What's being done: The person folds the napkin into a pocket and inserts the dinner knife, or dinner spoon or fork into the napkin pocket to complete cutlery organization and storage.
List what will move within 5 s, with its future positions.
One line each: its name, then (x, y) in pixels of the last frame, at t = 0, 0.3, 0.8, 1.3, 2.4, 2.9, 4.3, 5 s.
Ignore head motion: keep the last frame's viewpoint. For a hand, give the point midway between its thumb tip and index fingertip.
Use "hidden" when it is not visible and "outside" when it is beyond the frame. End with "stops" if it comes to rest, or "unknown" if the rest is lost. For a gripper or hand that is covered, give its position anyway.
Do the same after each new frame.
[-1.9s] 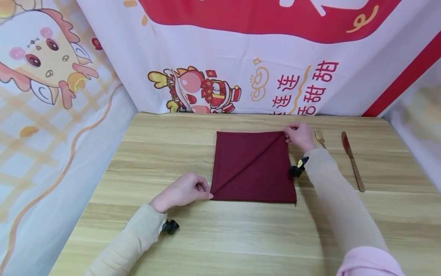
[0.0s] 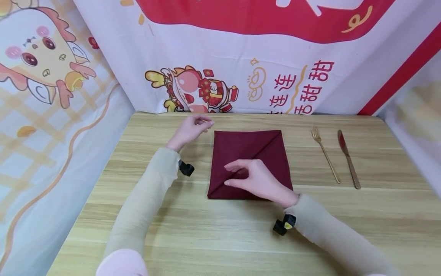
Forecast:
burgundy cloth napkin: (249, 156) (249, 156) (251, 163) (250, 163) (251, 163) (252, 163) (249, 150) (239, 148)
left hand: (209, 122) (211, 118) (213, 132) (215, 132) (215, 130) (216, 131) (208, 121) (203, 111)
right hand: (222, 175) (211, 186) (206, 192) (207, 193) (206, 190) (208, 190) (230, 186) (229, 179)

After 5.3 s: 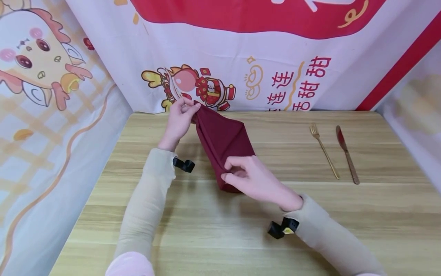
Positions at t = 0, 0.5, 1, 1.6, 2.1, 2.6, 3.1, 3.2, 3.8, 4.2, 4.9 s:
burgundy cloth napkin: (225, 145) (203, 146) (178, 164) (214, 171) (229, 170) (236, 169) (247, 167) stops
left hand: (194, 106) (176, 101) (162, 90) (210, 112) (228, 125) (237, 133) (250, 130) (252, 130) (251, 128) (219, 121) (215, 133)
right hand: (222, 177) (204, 181) (199, 188) (245, 192) (262, 197) (273, 199) (285, 196) (287, 196) (293, 191) (281, 143) (272, 133)

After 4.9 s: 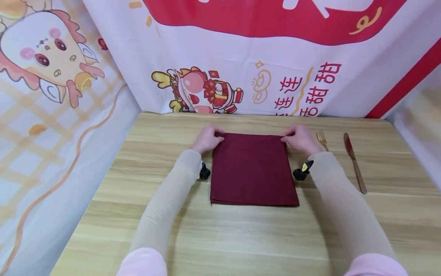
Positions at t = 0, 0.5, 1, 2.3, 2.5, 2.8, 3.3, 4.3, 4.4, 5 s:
left hand: (221, 135) (221, 131) (219, 142) (220, 136) (219, 128) (218, 134) (217, 136) (206, 165) (206, 169) (212, 189)
right hand: (278, 137) (279, 135) (281, 139) (290, 180) (290, 188) (290, 194) (292, 194) (297, 151) (296, 148) (283, 134)

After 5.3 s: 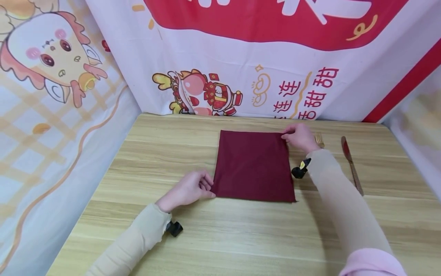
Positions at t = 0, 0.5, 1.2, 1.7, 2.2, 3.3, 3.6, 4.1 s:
left hand: (211, 191) (213, 173) (221, 188) (218, 191) (217, 189) (219, 181) (219, 181) (216, 179)
right hand: (279, 135) (281, 130) (283, 159) (282, 195) (280, 199) (280, 186) (280, 187) (284, 188)

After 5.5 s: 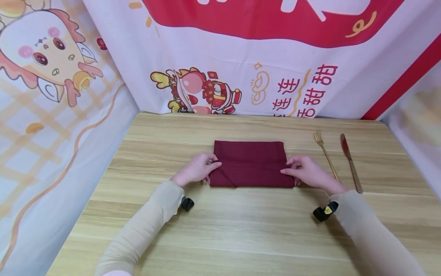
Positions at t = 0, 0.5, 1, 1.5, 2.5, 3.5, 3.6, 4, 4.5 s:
left hand: (217, 166) (214, 167) (214, 171) (214, 168) (219, 137) (219, 147) (218, 147) (218, 146) (218, 137)
right hand: (280, 170) (283, 167) (281, 172) (283, 171) (274, 140) (273, 151) (273, 151) (274, 152) (276, 145)

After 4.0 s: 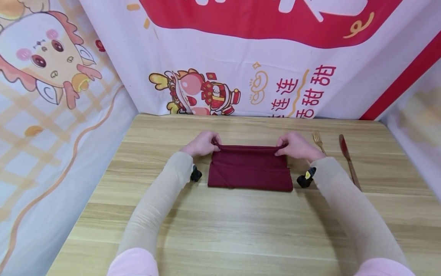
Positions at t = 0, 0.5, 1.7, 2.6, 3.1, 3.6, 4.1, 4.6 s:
left hand: (217, 147) (217, 138) (214, 173) (220, 173) (220, 167) (221, 163) (223, 157) (218, 164)
right hand: (273, 152) (275, 145) (279, 178) (284, 176) (268, 167) (236, 168) (233, 165) (236, 154)

